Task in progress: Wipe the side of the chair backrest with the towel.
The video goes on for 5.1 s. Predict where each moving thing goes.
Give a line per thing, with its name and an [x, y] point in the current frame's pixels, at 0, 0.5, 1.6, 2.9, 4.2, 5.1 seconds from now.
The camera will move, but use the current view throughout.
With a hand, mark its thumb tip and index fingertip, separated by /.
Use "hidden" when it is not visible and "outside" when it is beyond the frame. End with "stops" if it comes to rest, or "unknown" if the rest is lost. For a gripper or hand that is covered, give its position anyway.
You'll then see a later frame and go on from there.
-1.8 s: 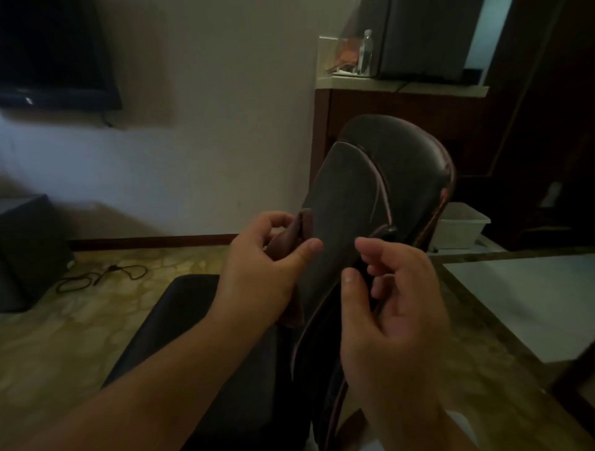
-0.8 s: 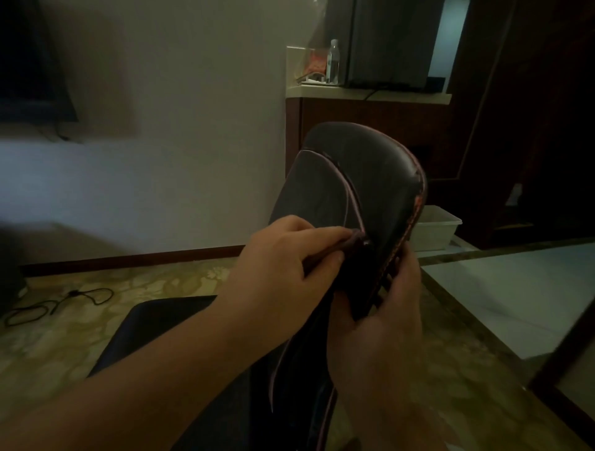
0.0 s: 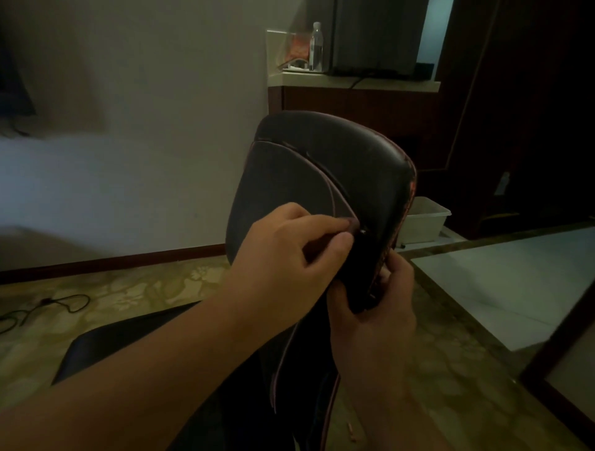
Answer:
small mauve towel: [327, 238] [339, 237] [317, 258] [316, 244] [303, 251] [305, 267]
black leather swivel chair: [293, 335] [292, 342] [288, 345] [286, 327] [283, 318] [283, 321]
left hand: [344, 236]/[351, 216] [353, 235]/[359, 220] [330, 256]/[343, 245] [325, 243]/[326, 242] [312, 246]/[317, 241] [314, 265]/[312, 265]
right hand: [333, 274]/[369, 244] [332, 274]/[367, 244] [333, 277]/[374, 241] [335, 265]/[354, 243] [334, 266]/[355, 242] [334, 264]/[353, 251]

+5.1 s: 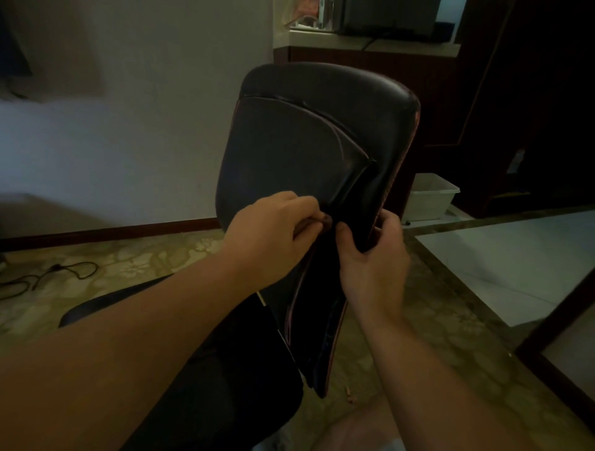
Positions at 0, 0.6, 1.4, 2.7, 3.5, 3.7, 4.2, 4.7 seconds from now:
small mauve towel: [311, 223] [317, 230] [308, 216] [305, 230] [310, 239] [306, 235] [297, 233] [295, 248]
black leather swivel chair: [286, 281] [287, 292] [271, 265] [270, 260] [270, 263] stops
left hand: [320, 221]/[317, 222] [324, 228]/[321, 229] [313, 210]/[313, 211] [308, 226]/[309, 223] [316, 238]/[314, 236] [313, 234]/[311, 233] [303, 231]/[303, 230] [303, 246]/[304, 246]
right hand: [341, 222]/[361, 209] [341, 222]/[360, 213] [341, 209]/[355, 196] [332, 221]/[356, 202] stops

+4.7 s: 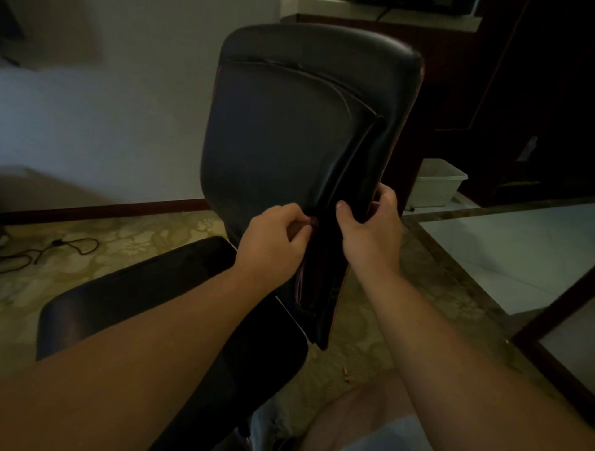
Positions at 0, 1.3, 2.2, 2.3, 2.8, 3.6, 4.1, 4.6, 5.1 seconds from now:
small mauve towel: [300, 226] [302, 238] [301, 248] [301, 245] [305, 258] [297, 249] [301, 269] [285, 258] [277, 262]
left hand: [309, 224]/[310, 224] [310, 236]/[312, 234] [307, 245]/[311, 244] [306, 241]/[309, 241] [310, 254]/[311, 254] [298, 247]/[301, 247] [304, 266]/[307, 268] [291, 256]/[294, 256] [279, 260]/[282, 260]
right hand: [341, 198]/[367, 179] [346, 201]/[368, 184] [323, 255]/[349, 239] [323, 256]/[349, 237] [322, 255]/[349, 239] [321, 257]/[347, 237] [321, 256]/[349, 236] [321, 257]/[346, 237] [318, 264]/[356, 243]

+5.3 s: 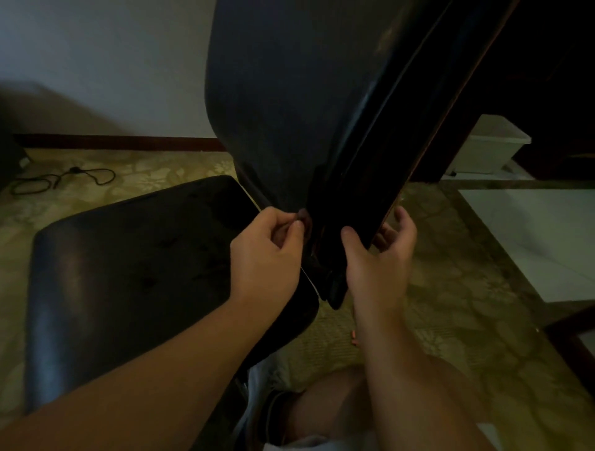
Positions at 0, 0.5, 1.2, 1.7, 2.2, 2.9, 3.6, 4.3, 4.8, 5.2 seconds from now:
small mauve towel: [294, 226] [302, 222] [288, 223] [308, 234] [269, 242] [297, 238] [328, 278] [291, 262] [308, 319] [318, 329]
black leather swivel chair: [268, 181] [268, 182] [268, 184] [268, 186] [267, 188] [266, 190] stops
left hand: [297, 222]/[304, 223] [307, 219]/[310, 215] [295, 220]/[296, 226] [315, 237]/[313, 242] [268, 239]/[271, 241] [303, 238]/[303, 245] [332, 276]/[333, 281] [288, 252]/[290, 261] [297, 260]/[299, 271] [313, 269]/[315, 280]
right hand: [346, 225]/[400, 201] [339, 227]/[378, 206] stops

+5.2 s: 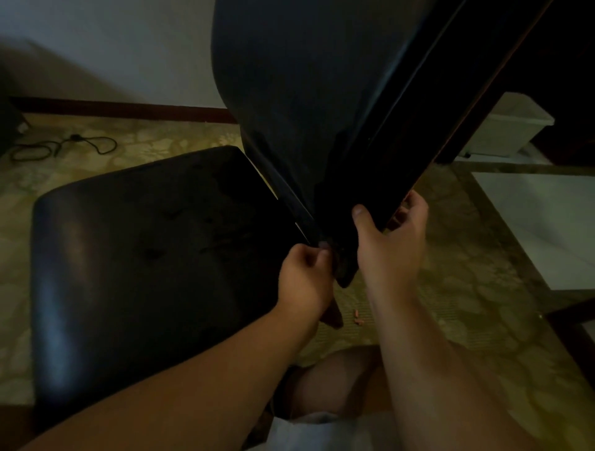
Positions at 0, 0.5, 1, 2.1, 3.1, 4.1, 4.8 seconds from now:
small mauve towel: [330, 309] [330, 284] [324, 284] [311, 197] [308, 190] [296, 185] [292, 179]
black leather swivel chair: [279, 163] [270, 170] [252, 181] [243, 161] [239, 165] [237, 163] [233, 162]
left hand: [327, 247]/[328, 258] [325, 259]/[339, 250] [267, 315]/[278, 276] [263, 271]/[286, 229] [261, 271]/[286, 227] [199, 251]/[227, 200] [201, 250]/[226, 198]
right hand: [359, 203]/[400, 182] [326, 250]/[331, 253] [330, 262]/[330, 265] [321, 178]/[316, 177] [316, 173]/[312, 172] [302, 168]/[298, 170] [293, 157]/[291, 163]

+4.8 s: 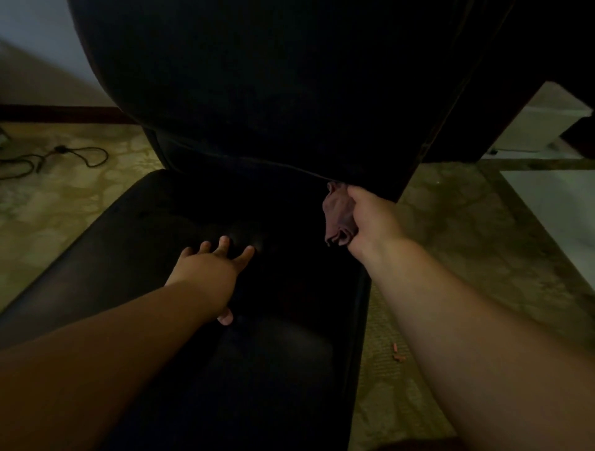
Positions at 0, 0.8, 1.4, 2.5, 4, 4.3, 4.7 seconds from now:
small mauve towel: [338, 213] [328, 206] [303, 192] [266, 173] [267, 172] [266, 162] [226, 172]
black leather swivel chair: [260, 193] [253, 191] [229, 188] [180, 188] [183, 188] [181, 189] [175, 189]
left hand: [224, 317]/[252, 241] [230, 313]/[250, 238] [236, 305]/[241, 230] [242, 295]/[225, 225] [204, 278]/[217, 216] stops
right hand: [340, 185]/[335, 190] [334, 182]/[329, 187] [309, 165]/[304, 170] [267, 147]/[263, 149] [282, 153]/[282, 150] [278, 135]/[278, 138] [229, 142]/[228, 142]

